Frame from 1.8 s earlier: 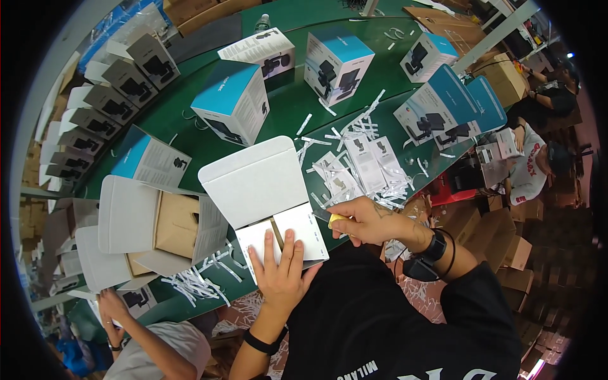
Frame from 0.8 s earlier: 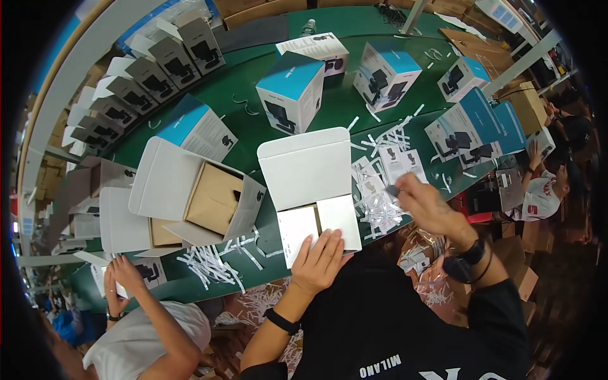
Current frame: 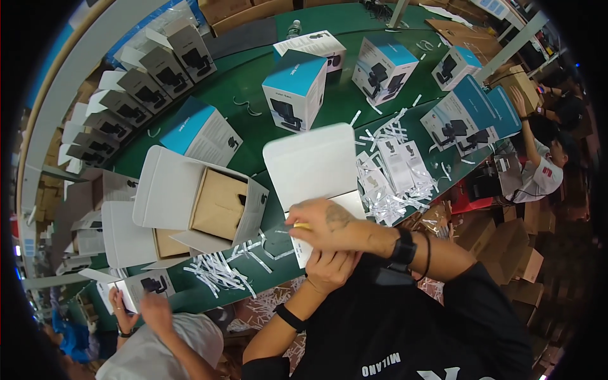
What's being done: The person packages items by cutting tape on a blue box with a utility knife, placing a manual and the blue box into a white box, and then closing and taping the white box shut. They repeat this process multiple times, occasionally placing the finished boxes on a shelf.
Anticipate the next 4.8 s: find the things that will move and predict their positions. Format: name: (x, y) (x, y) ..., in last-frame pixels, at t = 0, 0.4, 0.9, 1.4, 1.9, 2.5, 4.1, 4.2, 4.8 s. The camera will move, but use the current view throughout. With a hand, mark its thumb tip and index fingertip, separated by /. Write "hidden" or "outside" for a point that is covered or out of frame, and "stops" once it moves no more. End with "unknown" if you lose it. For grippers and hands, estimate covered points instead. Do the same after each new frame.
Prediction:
yellow utility knife: (299, 226) (291, 223) (299, 223) (298, 224) (419, 168) hidden (358, 255) (357, 254) (365, 234)
white and blue product box: (318, 195) (307, 193) (299, 194) (294, 197) (294, 210) (326, 244) (331, 268) (327, 265) (334, 278)
left hand: (353, 250)/(351, 242) (350, 255)/(350, 246) (348, 252)/(346, 244) (348, 252)/(345, 245) (343, 254)/(343, 246) (319, 262)/(312, 242) (334, 260)/(333, 248) (334, 259)/(333, 246) (318, 253)/(312, 239)
right hand: (298, 231)/(298, 220) (292, 230)/(291, 214) (301, 229)/(305, 215) (296, 230)/(300, 218) (406, 154)/(404, 171) (358, 243)/(347, 236) (346, 256)/(359, 254) (345, 256)/(359, 254) (344, 253)/(342, 221)

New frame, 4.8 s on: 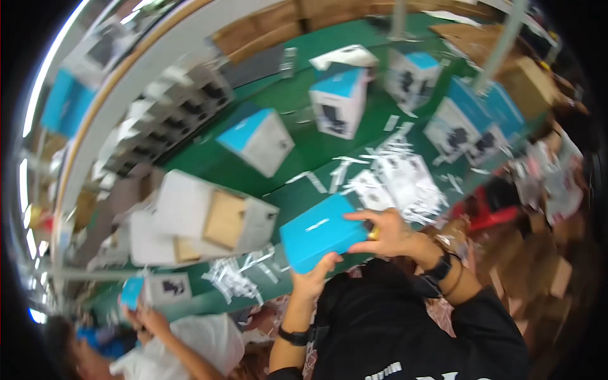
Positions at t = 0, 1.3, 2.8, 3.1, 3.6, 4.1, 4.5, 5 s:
yellow utility knife: (371, 230) hidden (478, 102) hidden hidden hidden (329, 273) (278, 259)
white and blue product box: (323, 234) (325, 224) (326, 108) (331, 109) stops
white and blue product box: (456, 122) (456, 122) (450, 115) (364, 143) (281, 218) (289, 233) (291, 227) (281, 228)
white folded manual: hidden (398, 177) (398, 177) (399, 176) (399, 173) (409, 149) (288, 264) (299, 278)
left hand: (330, 253)/(324, 240) (352, 256)/(348, 218) (320, 136)/(316, 109) (375, 225)/(357, 197) (244, 230)/(249, 225) (257, 256)/(248, 244) (264, 268)/(270, 266) (265, 271)/(272, 268)
right hand: (353, 250)/(349, 219) (361, 252)/(352, 236) (465, 102)/(473, 93) (354, 192)/(360, 180) (393, 191)/(408, 172) (421, 165)/(429, 165) (326, 272)/(312, 263) (284, 261)/(292, 252)

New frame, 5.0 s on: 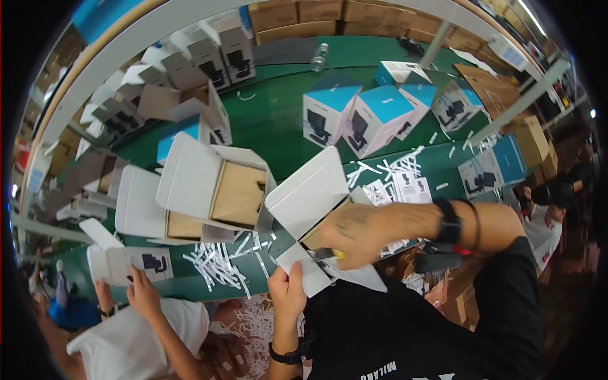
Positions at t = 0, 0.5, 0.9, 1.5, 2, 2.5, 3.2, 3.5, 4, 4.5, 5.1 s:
yellow utility knife: (331, 254) (403, 194) (371, 239) (374, 223) (377, 219) (356, 231) (324, 248) (307, 254) (388, 218) (375, 222) (382, 296)
white and blue product box: (318, 220) (328, 232) (323, 230) (327, 230) (327, 231) (328, 229) (335, 225) (336, 224) (333, 229) (329, 247) (330, 253)
left hand: (298, 263)/(302, 260) (303, 263)/(285, 246) (363, 269)/(346, 233) (370, 270)/(348, 237) (370, 271)/(350, 236) (366, 271)/(354, 256) (358, 279)/(355, 267) (365, 286)/(360, 271) (361, 281)/(356, 268) (349, 279)/(345, 263) (342, 277)/(350, 267)
right hand: (340, 256)/(346, 248) (383, 210)/(385, 184) (363, 247)/(368, 225) (381, 230)/(379, 233) (373, 228)/(371, 226) (436, 257)/(436, 252) (324, 253)/(319, 244) (306, 261)/(302, 250) (370, 219)/(379, 200) (380, 227)/(363, 213) (371, 278)/(372, 281)

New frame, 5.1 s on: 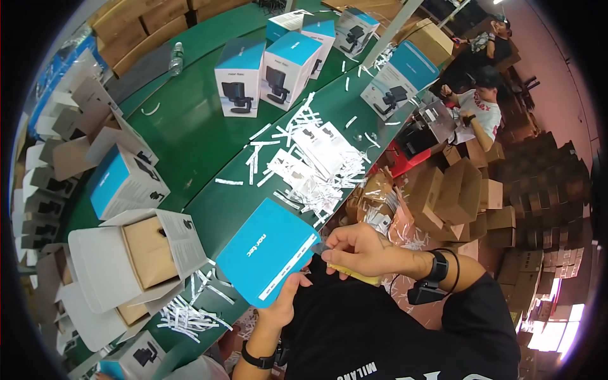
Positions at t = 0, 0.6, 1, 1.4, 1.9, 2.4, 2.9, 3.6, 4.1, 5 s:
yellow utility knife: (348, 268) (312, 246) (329, 229) (342, 216) (321, 216) (320, 229) hidden hidden hidden hidden
white and blue product box: (269, 253) (266, 255) (257, 254) (257, 257) (259, 260) (260, 253) (259, 251) (256, 255) (266, 239) (263, 241)
left hand: (294, 273)/(297, 257) (297, 271)/(300, 259) (282, 271)/(287, 259) (297, 279)/(295, 265) (289, 272)/(291, 256) (283, 291)/(242, 273) (276, 302)/(248, 273) (297, 264)/(270, 226) (309, 268)/(284, 231) (293, 271)/(278, 224)
right hand: (325, 257)/(328, 258) (309, 259)/(317, 248) (320, 263)/(329, 251) (329, 244)/(327, 207) (305, 252)/(299, 162) (305, 246)/(295, 201) (304, 253)/(296, 247) (310, 256)/(307, 253) (303, 254)/(307, 231) (291, 275)/(263, 210)

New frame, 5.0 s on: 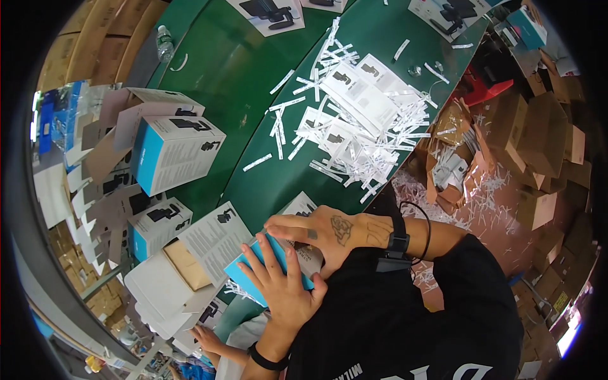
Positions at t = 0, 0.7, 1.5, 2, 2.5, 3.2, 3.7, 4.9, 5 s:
yellow utility knife: hidden (348, 235) (374, 271) (372, 287) (395, 251) (379, 254) (379, 260) (382, 248) (384, 250)
white and blue product box: (277, 252) (263, 263) (290, 228) (287, 260) (294, 261) (299, 252) (299, 254) (307, 239) (309, 242)
left hand: (316, 273)/(285, 242) (307, 280)/(246, 263) (334, 254)/(283, 243) (336, 255)/(272, 241) (327, 275)/(288, 259) (319, 294)/(302, 295) (310, 276)/(269, 249) (338, 259)/(320, 210) (334, 262)/(323, 212)
right hand: (316, 273)/(267, 227) (327, 254)/(308, 215) (321, 240)/(318, 181) (322, 260)/(311, 181) (371, 265)/(350, 222) (360, 257)/(339, 237) (361, 258)/(340, 240) (361, 254)/(349, 247) (362, 256)/(351, 248)

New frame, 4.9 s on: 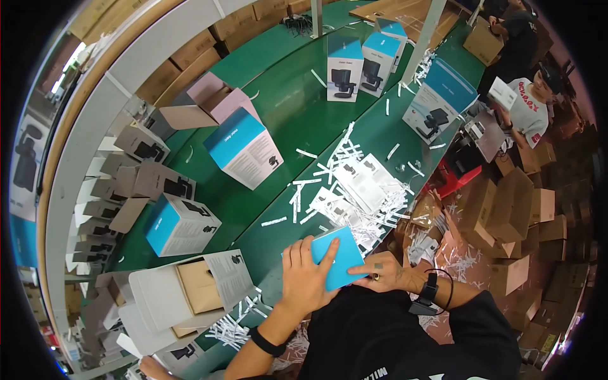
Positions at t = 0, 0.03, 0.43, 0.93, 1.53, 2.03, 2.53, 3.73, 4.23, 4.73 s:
yellow utility knife: (373, 276) (375, 278) (387, 265) (251, 101) hidden hidden hidden (265, 297) (318, 267) (326, 258)
white and blue product box: (328, 259) (328, 262) (329, 249) (197, 204) (198, 163) (209, 164) stops
white and blue product box: (214, 102) (214, 102) (214, 102) (248, 103) (295, 109) (270, 215) (276, 240) (292, 243) (282, 254) (281, 257)
left hand: (340, 287)/(337, 243) (336, 290)/(338, 245) (354, 269)/(343, 222) (224, 204)/(180, 195) (221, 190)/(193, 170) (289, 250)/(265, 244) (254, 294)/(255, 289) (259, 324)/(248, 310) (320, 305)/(288, 280) (325, 295)/(288, 274)
right hand: (357, 284)/(351, 274) (357, 285)/(352, 275) (378, 259)/(368, 255) (253, 105)/(247, 85) (270, 59)/(277, 53) (297, 294)/(288, 281) (366, 198)/(376, 191) (257, 300)/(251, 292) (310, 281)/(317, 261) (335, 263)/(323, 251)

